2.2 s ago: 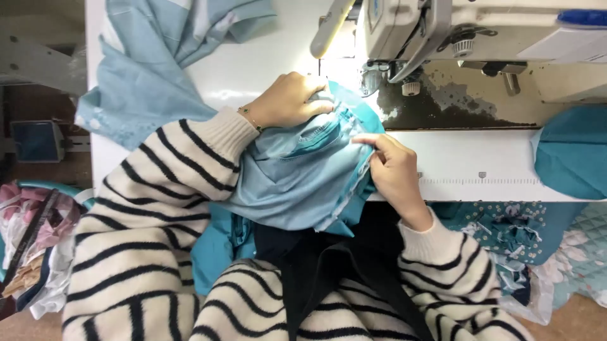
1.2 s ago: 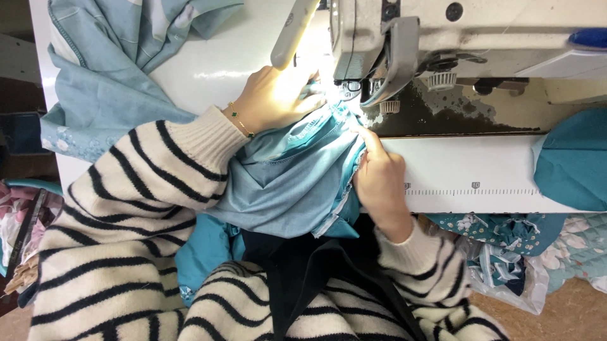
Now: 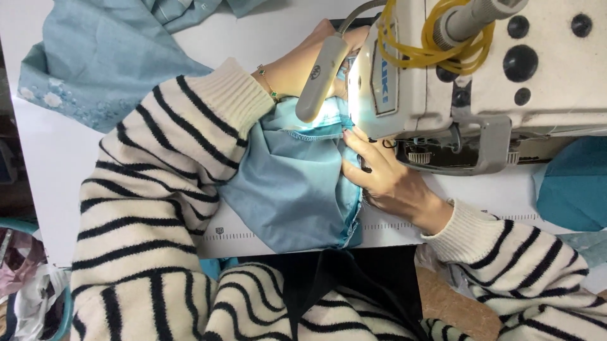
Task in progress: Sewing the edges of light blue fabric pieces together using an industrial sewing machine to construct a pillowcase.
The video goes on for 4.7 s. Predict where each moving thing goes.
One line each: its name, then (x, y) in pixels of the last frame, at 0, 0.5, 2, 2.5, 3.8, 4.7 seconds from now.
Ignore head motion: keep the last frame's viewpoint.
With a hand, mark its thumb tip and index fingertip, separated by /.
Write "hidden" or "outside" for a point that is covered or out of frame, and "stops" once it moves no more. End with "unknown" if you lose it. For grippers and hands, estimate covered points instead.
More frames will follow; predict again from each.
light blue fabric pillowcase with teal round end: (285, 166) (268, 127) (237, 151) (257, 148) (241, 129) (246, 140)
left hand: (354, 84)/(368, 52) (322, 198)/(326, 159) (336, 155)/(323, 163) (366, 162)/(366, 161) (345, 175)/(349, 167) (349, 153)/(352, 149)
right hand: (373, 157)/(343, 161) (373, 167)/(346, 165) (280, 259)/(271, 245) (268, 270)/(271, 251) (359, 177)/(354, 169) (372, 169)/(364, 169)

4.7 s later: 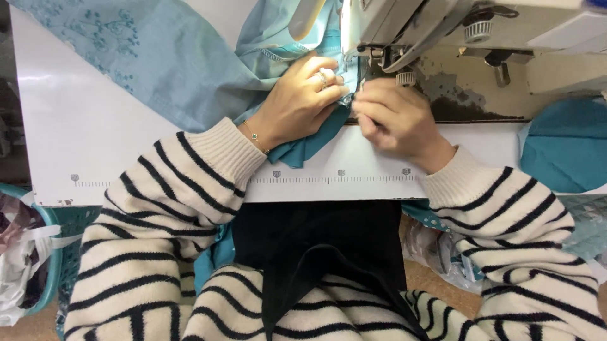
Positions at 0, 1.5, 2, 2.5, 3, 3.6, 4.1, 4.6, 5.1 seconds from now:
light blue fabric pillowcase with teal round end: (242, 71) (232, 75) (233, 76) (236, 71) (236, 69) (241, 65) (237, 70) (241, 74) (239, 57)
left hand: (341, 92)/(344, 89) (328, 104)/(335, 108) (323, 97)/(324, 122) (335, 107)/(333, 106) (336, 102)/(334, 97) (332, 115)/(342, 101) (337, 106)/(342, 90) (321, 84)/(324, 100) (338, 95)/(332, 105)
right hand: (362, 107)/(355, 107) (373, 80)/(367, 85) (431, 129)/(420, 138) (357, 93)/(361, 84) (350, 141)/(348, 139) (332, 148)/(329, 134) (340, 139)/(334, 126) (329, 148)/(331, 125) (325, 155)/(327, 133)

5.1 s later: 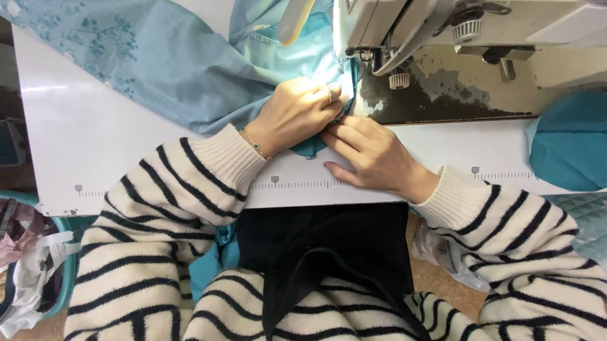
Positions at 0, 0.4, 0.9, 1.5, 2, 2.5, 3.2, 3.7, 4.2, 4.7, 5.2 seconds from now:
left hand: (333, 100)/(328, 109) (336, 112)/(338, 94) (309, 91)/(311, 103) (265, 89)/(290, 69) (294, 94)/(308, 98) (334, 101)/(333, 101) (324, 124)/(330, 107) (328, 116)/(332, 110) (325, 114)/(322, 113) (322, 121)/(317, 120) (342, 118)/(342, 113)
right hand: (323, 161)/(323, 138) (327, 156)/(325, 136) (338, 141)/(332, 123) (273, 163)/(274, 145) (273, 171)/(275, 155) (277, 197)/(268, 175) (340, 85)/(340, 86) (378, 92)/(371, 94) (443, 212)/(438, 227) (353, 127)/(344, 113) (344, 111)/(346, 105)

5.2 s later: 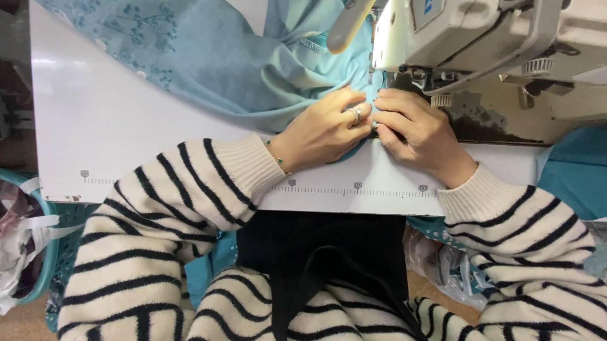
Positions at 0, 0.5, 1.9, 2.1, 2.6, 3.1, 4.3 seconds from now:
light blue fabric pillowcase with teal round end: (266, 71) (265, 68) (267, 58) (276, 61) (285, 63) (284, 62) (287, 67)
left hand: (370, 129)/(368, 124) (374, 116)/(373, 104) (326, 82)/(324, 99) (337, 91)/(329, 109) (344, 82)/(338, 107) (363, 112)/(358, 113) (363, 118)/(369, 110)
right hand: (375, 124)/(375, 117) (388, 109)/(381, 103) (300, 191)/(294, 158) (319, 203)/(322, 197) (375, 121)/(377, 129) (340, 173)/(342, 149) (397, 85)/(380, 88)

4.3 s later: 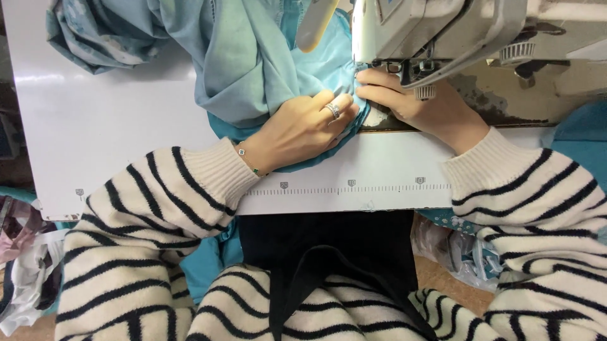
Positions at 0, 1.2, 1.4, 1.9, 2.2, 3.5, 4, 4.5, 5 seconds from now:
light blue fabric pillowcase with teal round end: (261, 71) (253, 71) (250, 70) (255, 70) (254, 69) (259, 79) (253, 70) (246, 67) (250, 63)
left hand: (346, 115)/(350, 108) (347, 107)/(355, 92) (344, 103)/(356, 78) (338, 101)/(345, 92) (348, 99)/(338, 103) (329, 130)/(321, 122) (312, 94)/(312, 122) (343, 75)/(322, 96) (343, 114)/(340, 110)
right hand: (378, 78)/(361, 82) (378, 92)/(363, 84) (378, 82)/(365, 72) (371, 96)/(358, 81) (367, 99)/(358, 95) (374, 117)/(366, 114) (296, 176)/(296, 146) (294, 194)/(278, 150) (308, 203)/(288, 165)

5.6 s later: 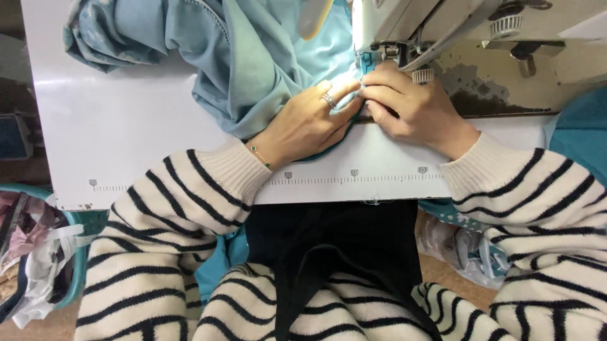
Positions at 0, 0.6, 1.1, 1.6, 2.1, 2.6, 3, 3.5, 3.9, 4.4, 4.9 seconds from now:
light blue fabric pillowcase with teal round end: (261, 62) (260, 65) (262, 70) (263, 69) (259, 62) (260, 67) (275, 79) (249, 92) (251, 93) (251, 74) (267, 62)
left hand: (352, 111)/(358, 98) (347, 111)/(359, 103) (354, 130)/(372, 114) (356, 128)/(353, 97) (355, 129)/(350, 102) (362, 112)/(352, 79) (226, 125)/(249, 100) (160, 105)/(179, 96) (313, 145)/(326, 134) (358, 87)/(314, 91) (347, 101)/(341, 107)
right hand: (371, 96)/(364, 91) (360, 90)/(354, 80) (384, 134)/(379, 139) (386, 120)/(385, 112) (369, 108)/(361, 97) (376, 99)/(367, 80) (379, 107)/(372, 106) (323, 173)/(312, 150) (326, 186)/(319, 160) (298, 191)/(280, 145) (292, 187)/(279, 147)

